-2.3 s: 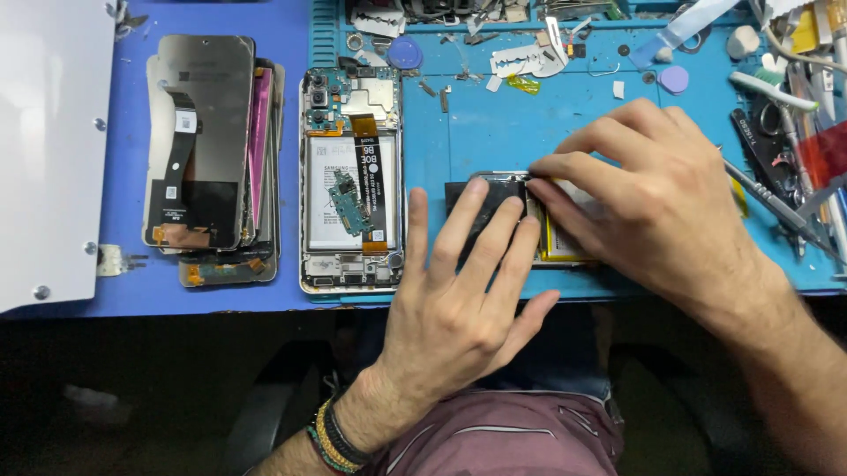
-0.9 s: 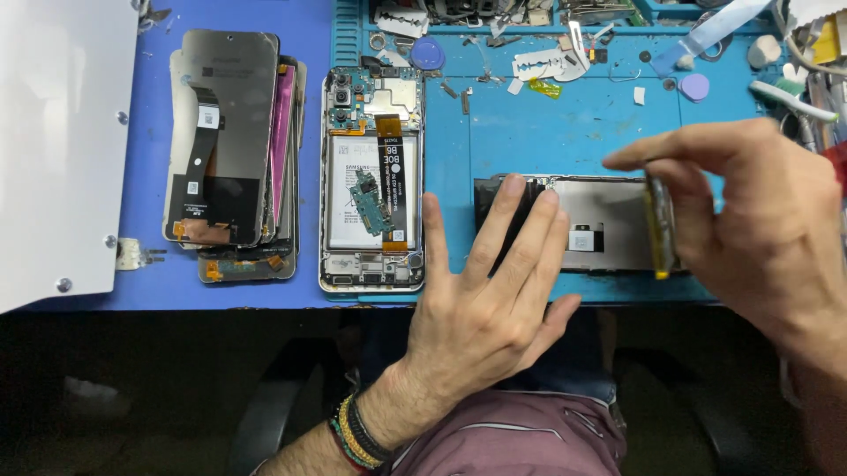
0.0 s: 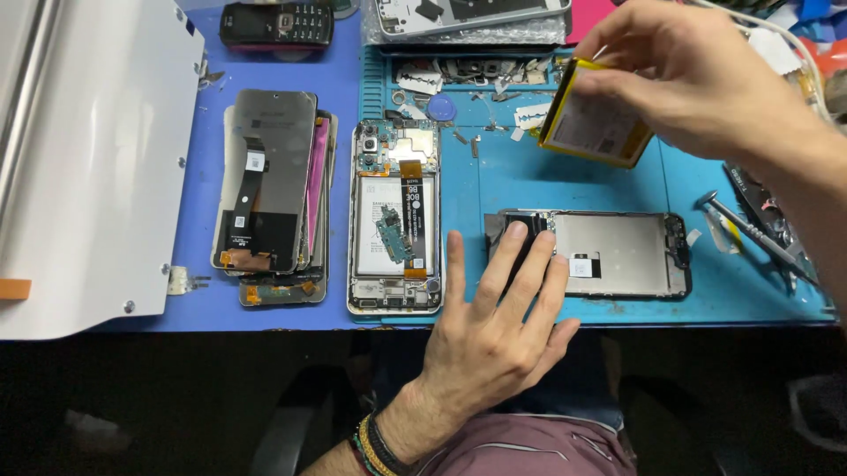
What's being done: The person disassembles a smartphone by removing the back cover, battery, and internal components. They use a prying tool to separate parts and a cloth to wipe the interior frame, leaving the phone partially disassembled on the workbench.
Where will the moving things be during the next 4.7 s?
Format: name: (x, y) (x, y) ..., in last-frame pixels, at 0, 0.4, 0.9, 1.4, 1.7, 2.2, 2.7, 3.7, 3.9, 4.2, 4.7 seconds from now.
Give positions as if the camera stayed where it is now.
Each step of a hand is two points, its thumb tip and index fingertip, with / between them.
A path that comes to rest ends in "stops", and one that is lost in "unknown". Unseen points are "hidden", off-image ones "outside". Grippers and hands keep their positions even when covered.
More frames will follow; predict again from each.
yellow-edged phone battery: (598, 116) (571, 153) stops
phone frame with circuit boards and black foil: (593, 254) (610, 266) (623, 263) (649, 246) stops
left hand: (578, 320)/(564, 257) (580, 339)/(569, 272) (584, 332)/(570, 276) (546, 334)/(564, 327) (550, 327)/(560, 324) (536, 334)/(538, 366) (529, 333)/(527, 333) (536, 334)/(522, 346) (536, 330)/(518, 345) (527, 326)/(513, 344) (507, 322)/(510, 345)
right hand: (588, 86)/(582, 59) (543, 131)/(535, 112) (694, 180)/(703, 144) (729, 277)/(739, 266) (657, 300)/(700, 258) (570, 284)/(600, 213) (563, 277)/(576, 204) (547, 258)/(541, 207) (529, 252)/(522, 208) (532, 253)/(522, 204) (536, 260)/(542, 231)

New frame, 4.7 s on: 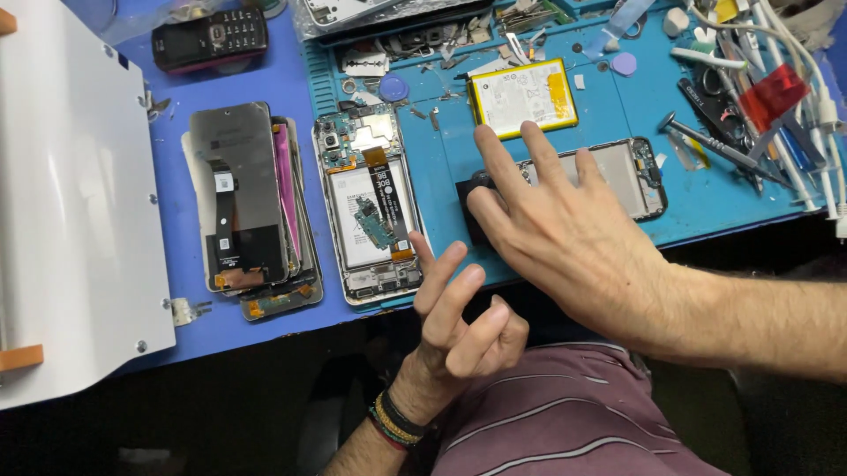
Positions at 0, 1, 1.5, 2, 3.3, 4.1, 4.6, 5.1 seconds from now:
phone frame with circuit boards and black foil: (596, 182) (556, 191) (562, 192) (575, 196) (588, 202) stops
left hand: (494, 292)/(497, 314) (526, 267)/(534, 231) (532, 269)/(541, 225) (569, 280)/(541, 228) (565, 278)/(539, 234) (563, 278)/(546, 232) (563, 277)/(548, 229) (564, 276)/(551, 221)
right hand: (509, 226)/(508, 198) (551, 227)/(551, 198) (611, 207)/(594, 199) (636, 233)/(621, 216) (692, 184)/(648, 163) (698, 186)/(662, 172) (700, 187)/(653, 172) (689, 218)/(659, 190)

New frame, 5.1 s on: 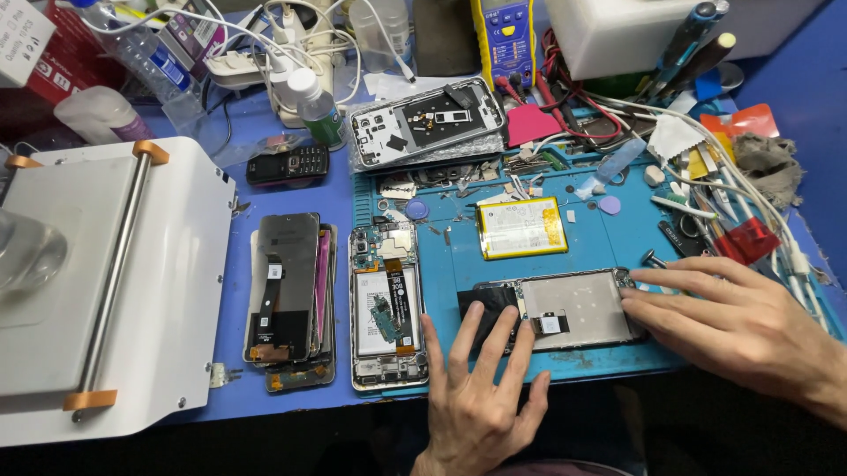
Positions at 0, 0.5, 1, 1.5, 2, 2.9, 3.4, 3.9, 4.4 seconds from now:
dark precision screwdriver: (658, 263) (658, 263) (700, 288) (756, 266) (676, 244) hidden hidden hidden hidden
left hand: (545, 375)/(532, 325) (545, 376)/(562, 325) (539, 366)/(540, 312) (544, 365)/(536, 312) (541, 360)/(517, 313) (475, 392)/(427, 365) (495, 396)/(473, 375) (551, 365)/(546, 324) (566, 363)/(558, 319)
right hand: (661, 335)/(632, 307) (648, 334)/(627, 304) (681, 296)/(678, 270) (734, 257)/(750, 226) (683, 278)/(669, 263) (577, 348)/(552, 277) (572, 349)/(563, 280) stops

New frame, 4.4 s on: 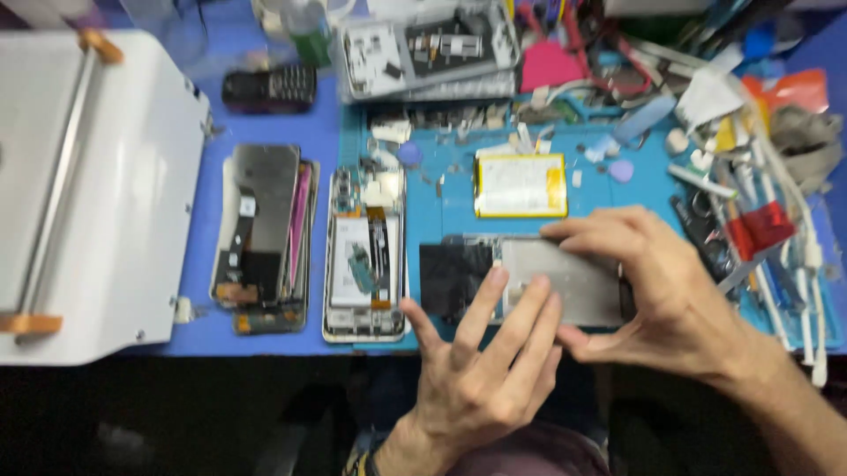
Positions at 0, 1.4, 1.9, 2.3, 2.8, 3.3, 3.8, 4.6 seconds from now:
phone frame with circuit boards and black foil: (543, 280) (607, 226) (606, 244) (594, 254) (574, 256) (571, 262) (559, 255) (540, 279)
left hand: (557, 338)/(556, 291) (533, 293)/(484, 193) (550, 272)/(551, 230) (517, 268)/(551, 257) (554, 297)/(533, 215) (553, 314)/(526, 201) (560, 301)/(562, 240) (439, 275)/(513, 184)
right hand: (560, 324)/(569, 240) (678, 209)/(616, 237) (667, 216)/(582, 223) (663, 241)/(574, 233) (595, 312)/(602, 237) (581, 313)/(608, 253) (577, 303)/(605, 245) (546, 344)/(587, 290)

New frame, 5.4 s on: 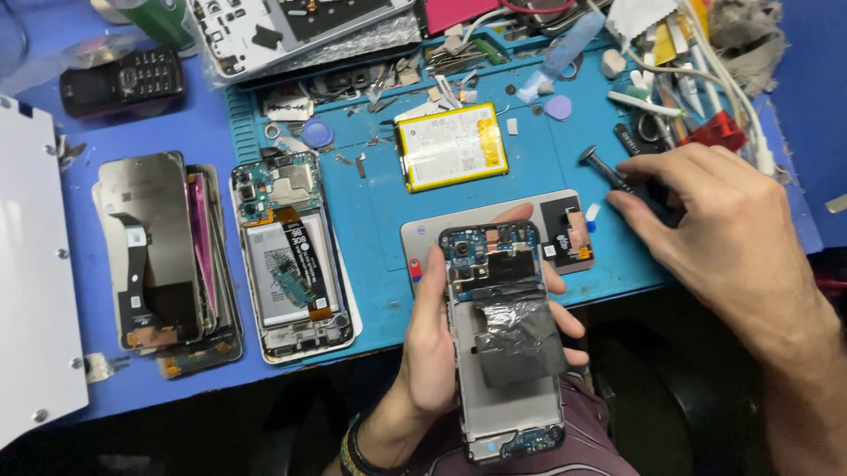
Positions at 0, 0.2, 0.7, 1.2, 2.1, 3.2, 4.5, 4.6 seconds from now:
phone frame with circuit boards and black foil: (503, 338) (500, 334) (495, 318) (494, 318) (502, 325) (495, 326) stops
dark precision screwdriver: (633, 196) (689, 177) (546, 173) (536, 177) (503, 197) (464, 195) (486, 182) (471, 196)
left hand: (440, 244)/(527, 203) (437, 234)/(516, 194) (433, 224)/(516, 197) (435, 224)/(512, 197) (433, 226)/(507, 198) (423, 230)/(499, 194) (422, 227)/(502, 192) (425, 229)/(506, 194)
right hand: (624, 203)/(633, 171) (653, 174)/(667, 133) (565, 173)/(587, 147) (553, 177)/(572, 162) (539, 202)/(559, 164) (527, 184)/(538, 138) (573, 140)/(591, 74) (533, 168)/(522, 133)

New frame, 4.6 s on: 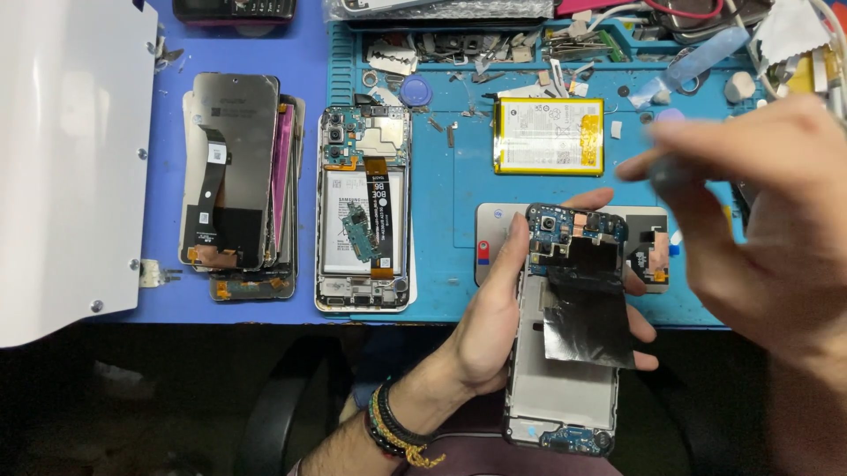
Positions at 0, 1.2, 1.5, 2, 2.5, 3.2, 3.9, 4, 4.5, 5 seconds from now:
dark precision screwdriver: (668, 175) (592, 212) (596, 208) (605, 83) outside (722, 68) (838, 256) stops
left hand: (515, 209)/(612, 191) (521, 205)/(632, 238) (524, 205)/(634, 240) (516, 211)/(614, 200) (525, 204)/(625, 192) (526, 215)/(629, 202) (486, 213)/(598, 176) (475, 203)/(569, 151) (463, 205)/(560, 156) (490, 225)/(590, 187)
right hand: (665, 168)/(681, 122) (599, 218)/(624, 209) (603, 219)/(608, 190) (600, 97)/(596, 74) outside (727, 107)/(683, 41) (752, 228)/(774, 180) (722, 259)/(745, 211) (631, 354)/(618, 265) (599, 276)/(584, 253)

